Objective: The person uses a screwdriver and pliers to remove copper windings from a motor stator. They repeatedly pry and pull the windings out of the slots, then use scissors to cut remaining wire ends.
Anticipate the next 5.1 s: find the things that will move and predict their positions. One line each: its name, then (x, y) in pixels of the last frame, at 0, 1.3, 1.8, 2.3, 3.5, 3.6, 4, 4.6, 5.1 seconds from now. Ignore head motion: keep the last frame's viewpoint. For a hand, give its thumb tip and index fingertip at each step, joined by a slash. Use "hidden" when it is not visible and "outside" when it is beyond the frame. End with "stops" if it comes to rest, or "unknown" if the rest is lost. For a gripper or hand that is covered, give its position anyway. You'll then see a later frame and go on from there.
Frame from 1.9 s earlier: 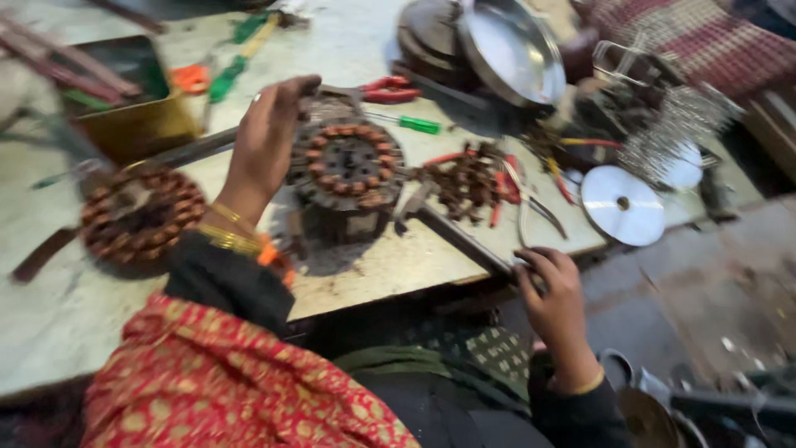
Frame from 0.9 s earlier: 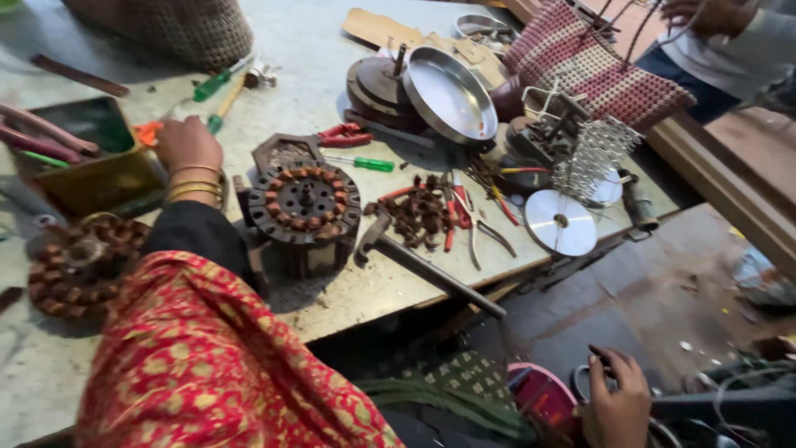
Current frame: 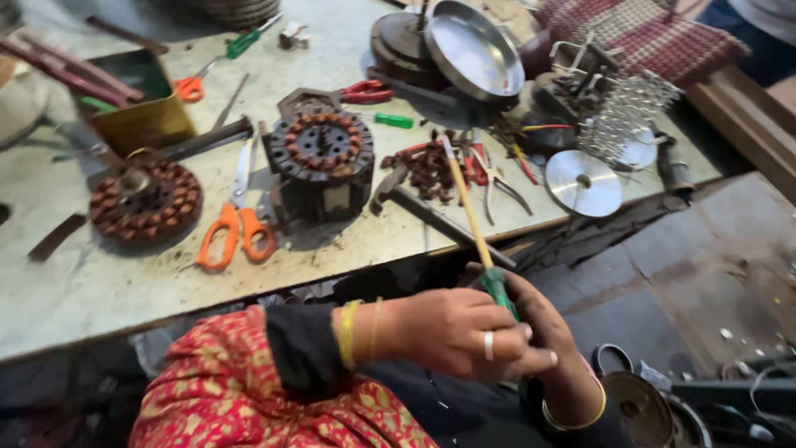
green-handled screwdriver with long yellow sleeve: (474, 230) (454, 262) (455, 258) (457, 260) (452, 259) (452, 259) (461, 255) (418, 256) (452, 243)
partly stripped motor stator with copper windings: (322, 146) (345, 147) (344, 145) (342, 146) (343, 144) (342, 144) (338, 142) stops
left hand: (518, 362)/(559, 364) (346, 122)/(350, 110) (345, 120)/(350, 109) (344, 120)/(348, 108) (344, 120)/(350, 108) (344, 119)/(350, 109) (341, 119)/(348, 99) (336, 120)/(339, 103) (343, 109)/(334, 97)
right hand: (524, 296)/(486, 274) (528, 349)/(516, 305) (524, 343)/(513, 300) (522, 342)/(514, 300) (515, 340)/(507, 300) (514, 340)/(507, 300) (545, 350)/(529, 298) (456, 336)/(448, 291) (516, 333)/(499, 274)

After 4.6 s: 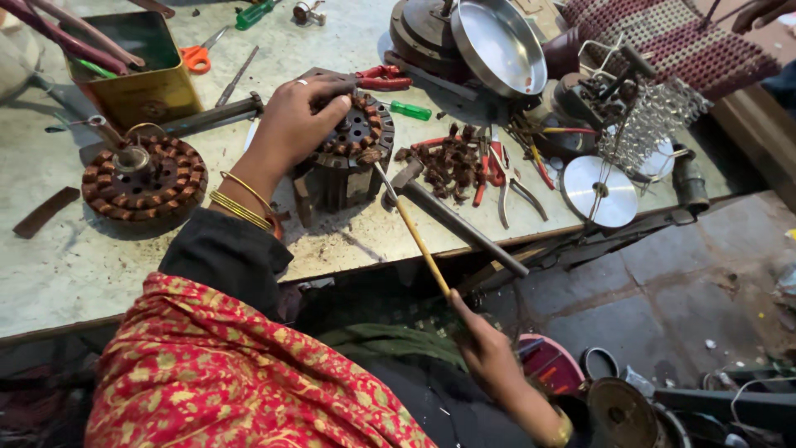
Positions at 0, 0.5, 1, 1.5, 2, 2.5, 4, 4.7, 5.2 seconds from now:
green-handled screwdriver with long yellow sleeve: (427, 255) (466, 246) (429, 249) (410, 247) (443, 240) (434, 247) (412, 227) (409, 215) (417, 222)
partly stripped motor stator with copper windings: (343, 129) (343, 122) (339, 126) (339, 127) (343, 114) (343, 114) (345, 109) (339, 111) (341, 115)
left hand: (345, 104)/(348, 84) (353, 91)/(343, 77) (349, 93)/(357, 82) (346, 91)/(352, 81) (346, 65)/(345, 72) (346, 65)/(341, 73) (363, 71)/(353, 74) stops
right hand: (460, 338)/(455, 292) (526, 342)/(512, 279) (465, 329)/(459, 282) (427, 321)/(432, 279) (463, 301)/(472, 268) (444, 312)/(446, 284) (438, 291)/(425, 292) (440, 285)/(433, 299) (515, 343)/(509, 323)

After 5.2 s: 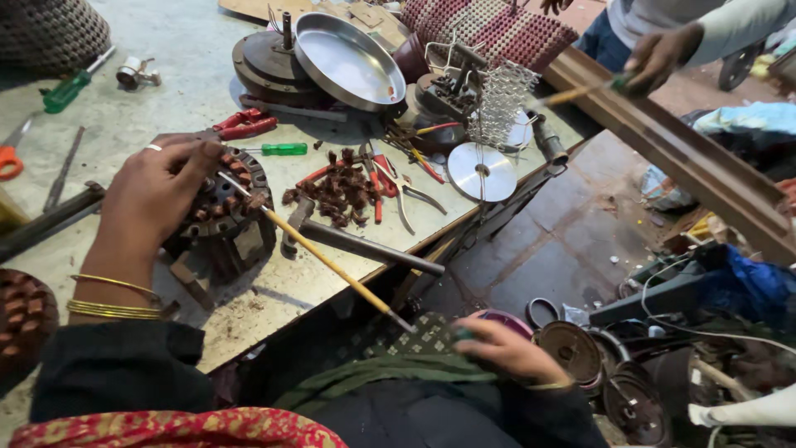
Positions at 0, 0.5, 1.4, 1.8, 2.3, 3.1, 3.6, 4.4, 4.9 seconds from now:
green-handled screwdriver with long yellow sleeve: (333, 266) (319, 281) (471, 280) (551, 204) (564, 180) (613, 157) (658, 112) hidden hidden
green-handled screwdriver with short worn yellow sleeve: (580, 92) (580, 92) (580, 92) (580, 92) (580, 92) (580, 92) (580, 92) (394, 145) (398, 149)
partly stripped motor stator with copper windings: (211, 192) (216, 189) (220, 195) (214, 194) (215, 195) (215, 195) (212, 198) (196, 231) (200, 230)
left hand: (219, 146)/(208, 152) (222, 146)/(214, 157) (227, 146)/(227, 151) (216, 151)/(220, 156) (220, 149)/(214, 149) (215, 144)/(223, 139) (218, 152)/(223, 143) (176, 198)/(191, 172) (196, 198)/(198, 172)
right hand: (460, 347)/(450, 329) (411, 306)/(390, 304) (508, 322)/(505, 302) (551, 251)/(548, 238) (575, 208)/(560, 204) (581, 176)/(583, 163) (562, 165)/(552, 163) (445, 185)/(443, 163) (455, 175)/(450, 154)

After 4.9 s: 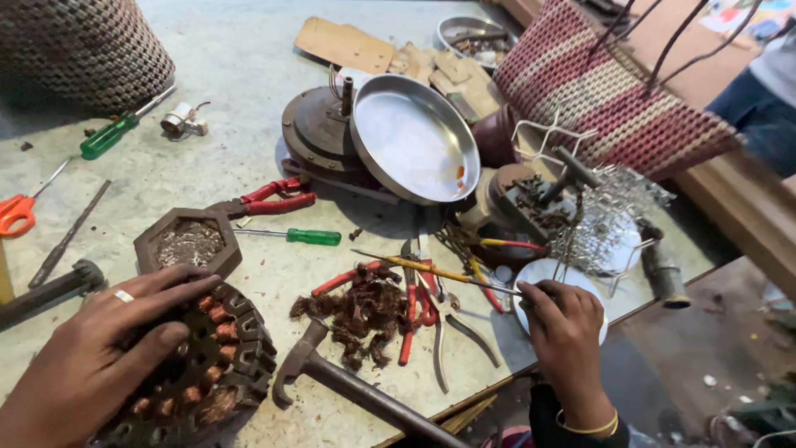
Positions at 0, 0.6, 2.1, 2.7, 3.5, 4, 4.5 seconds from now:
green-handled screwdriver with short worn yellow sleeve: (458, 277) (639, 340) outside outside outside outside (314, 445)
partly stripped motor stator with copper windings: (187, 361) (210, 326) (204, 337) (205, 335) (206, 335) (206, 335) (207, 343)
left hand: (191, 320)/(208, 275) (221, 289)/(233, 257) (205, 290)/(217, 271) (206, 293)/(216, 271) (211, 296)/(218, 272) (207, 298)/(220, 271) (191, 301)/(216, 284)
right hand: (526, 309)/(524, 283) (609, 388)/(603, 353) outside outside outside outside outside

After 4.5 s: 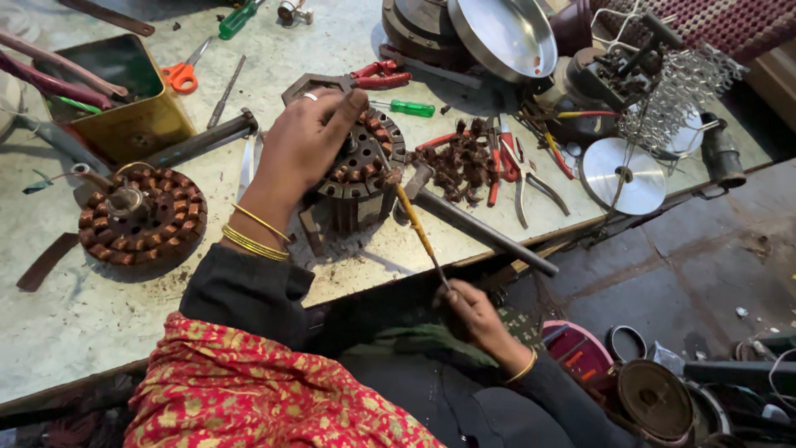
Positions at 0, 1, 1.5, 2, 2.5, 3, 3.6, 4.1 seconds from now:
green-handled screwdriver with short worn yellow sleeve: (425, 243) (463, 218) (465, 218) (444, 217) (454, 222) (448, 217) (445, 218) (449, 210)
partly stripped motor stator with copper windings: (353, 153) (354, 139) (355, 135) (351, 143) (348, 146) (349, 143) (355, 135) (359, 134)
left hand: (361, 98)/(350, 118) (381, 192)/(361, 92) (384, 189)/(358, 87) (371, 119)/(361, 93) (371, 124)/(359, 104) (365, 120)/(363, 95) (382, 176)/(362, 88) (384, 183)/(356, 94)
right hand: (447, 294)/(436, 295) (514, 276)/(510, 245) (515, 289)/(506, 247) (485, 296)/(493, 261) (498, 292)/(493, 252) (497, 286)/(484, 245) (499, 289)/(474, 266) (478, 302)/(486, 253)

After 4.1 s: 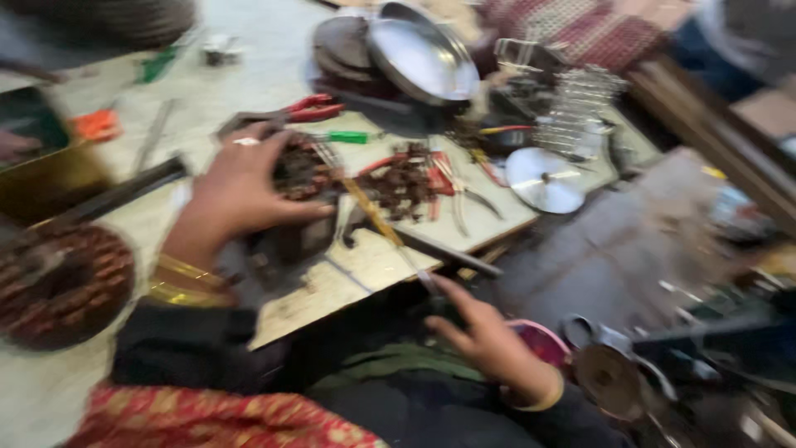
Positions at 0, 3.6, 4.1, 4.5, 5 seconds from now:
green-handled screwdriver with short worn yellow sleeve: (392, 236) (362, 282) (357, 281) (361, 287) (453, 291)
right hand: (429, 324)/(432, 273) (435, 363)/(431, 327) (433, 364)/(429, 327) (436, 367)/(429, 329) (493, 356)/(493, 320)

